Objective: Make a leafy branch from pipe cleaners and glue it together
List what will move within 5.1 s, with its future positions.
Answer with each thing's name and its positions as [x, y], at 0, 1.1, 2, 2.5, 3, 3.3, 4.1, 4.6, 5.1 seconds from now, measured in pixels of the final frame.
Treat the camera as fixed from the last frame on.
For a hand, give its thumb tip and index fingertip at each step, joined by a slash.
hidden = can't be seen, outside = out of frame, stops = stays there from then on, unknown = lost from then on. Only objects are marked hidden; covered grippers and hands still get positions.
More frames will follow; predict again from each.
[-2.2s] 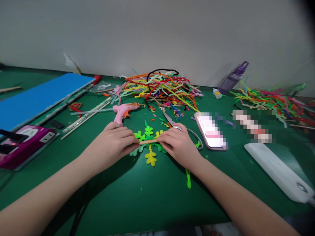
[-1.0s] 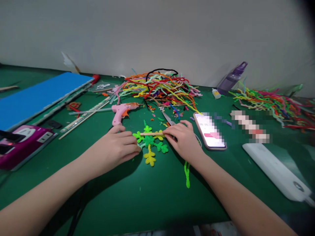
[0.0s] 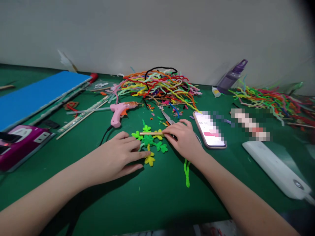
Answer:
short wooden stick: [152, 134] [152, 135] [152, 133] [151, 135] [151, 134] [151, 135] [147, 139] stops
left hand: [141, 164]/[151, 157] [141, 166]/[151, 158] [141, 166]/[152, 158] [140, 166]/[151, 158] [140, 166]/[152, 157] [140, 166]/[151, 157] [140, 167]/[152, 158] [134, 144]/[137, 143] [135, 144]/[137, 144]
right hand: [166, 133]/[163, 134] [165, 135]/[162, 137] [166, 133]/[162, 133] [165, 135]/[162, 136] [166, 133]/[162, 134] [164, 134]/[161, 136] [162, 137]/[158, 138] stops

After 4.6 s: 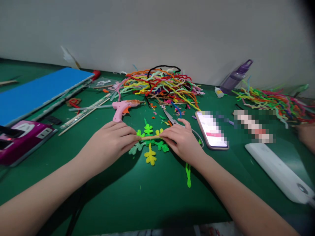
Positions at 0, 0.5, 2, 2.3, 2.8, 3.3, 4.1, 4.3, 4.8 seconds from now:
left hand: [136, 142]/[139, 141] [137, 142]/[139, 142] [139, 144]/[140, 144] [139, 145]/[139, 145] [137, 141]/[139, 140] [138, 141]/[140, 140] [139, 146]/[140, 147] stops
right hand: [164, 137]/[160, 138] [165, 137]/[160, 139] [164, 139]/[161, 141] [163, 140]/[161, 142] [166, 136]/[161, 137] [164, 139]/[161, 141] [164, 143]/[163, 145] [164, 143]/[162, 145] [164, 140]/[161, 142]

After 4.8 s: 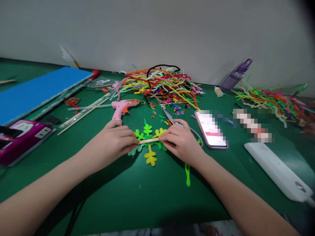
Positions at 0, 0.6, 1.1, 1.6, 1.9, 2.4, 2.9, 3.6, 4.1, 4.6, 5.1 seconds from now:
short wooden stick: [149, 140] [149, 137] [150, 138] [151, 137] [180, 111] [184, 115] [179, 118] stops
green and yellow pipe cleaner leaf branch: [149, 140] [149, 140] [149, 140] [149, 140] [149, 140] [149, 140] [147, 141] [148, 142] [149, 143] stops
left hand: [137, 145]/[139, 145] [135, 141]/[139, 140] [136, 141]/[138, 141] [134, 139]/[141, 136] [127, 133]/[135, 128] [133, 138]/[136, 137] [138, 148]/[132, 145] [137, 151]/[135, 148] [135, 145]/[135, 145] [135, 142]/[136, 144] [136, 149]/[136, 146]
right hand: [164, 139]/[160, 141] [164, 138]/[161, 139] [163, 141]/[161, 142] [166, 137]/[162, 139] [189, 118]/[186, 118] [193, 120]/[190, 121] [164, 141]/[161, 133] [160, 149]/[158, 142] [160, 150]/[158, 144] [158, 157]/[161, 157] [166, 136]/[169, 141]

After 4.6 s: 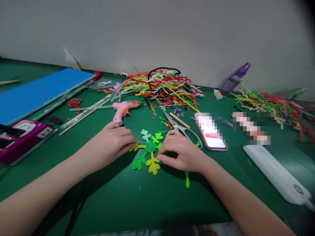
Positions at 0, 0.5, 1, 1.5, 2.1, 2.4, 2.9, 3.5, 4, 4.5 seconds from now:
left hand: [136, 143]/[136, 145] [137, 150]/[137, 147] [135, 146]/[137, 140] [138, 153]/[148, 150] [139, 156]/[148, 153] [138, 157]/[149, 152] [139, 157]/[148, 152] [141, 159]/[150, 153] [141, 160]/[150, 152] [140, 161]/[149, 157]
right hand: [158, 158]/[161, 158] [166, 137]/[169, 142] [161, 148]/[161, 146] [157, 152]/[161, 148] [156, 155]/[160, 151] [156, 154]/[161, 151] [155, 156]/[161, 153] [156, 157]/[156, 156] [157, 154]/[155, 151] [154, 157]/[148, 143]

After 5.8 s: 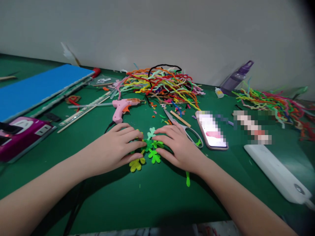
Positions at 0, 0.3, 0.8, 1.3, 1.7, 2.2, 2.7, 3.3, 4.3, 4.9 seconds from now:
left hand: [141, 155]/[145, 147] [142, 161]/[153, 150] [142, 161]/[152, 151] [141, 159]/[151, 150] [141, 159]/[148, 151] [141, 158]/[149, 151] [141, 158]/[150, 151] [136, 144]/[144, 139] [137, 148]/[134, 147] [140, 155]/[151, 148]
right hand: [158, 150]/[153, 142] [161, 146]/[157, 144] [161, 146]/[157, 144] [159, 145]/[159, 145] [159, 145]/[158, 144] [160, 144]/[159, 145] [158, 144]/[157, 140] [150, 170]/[152, 164] [156, 148]/[155, 144] [156, 147]/[153, 143]

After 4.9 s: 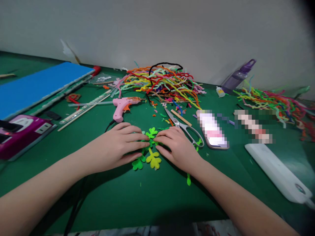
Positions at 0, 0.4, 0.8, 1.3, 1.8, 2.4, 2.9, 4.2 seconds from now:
left hand: [140, 154]/[152, 147] [141, 155]/[151, 148] [141, 155]/[150, 149] [141, 157]/[151, 149] [138, 146]/[132, 146] [137, 146]/[132, 149] stops
right hand: [157, 146]/[154, 142] [157, 145]/[154, 141] [159, 145]/[155, 141] [158, 145]/[155, 143] [153, 154]/[149, 149] [148, 164]/[144, 152] [147, 164]/[143, 153] [152, 150]/[148, 145]

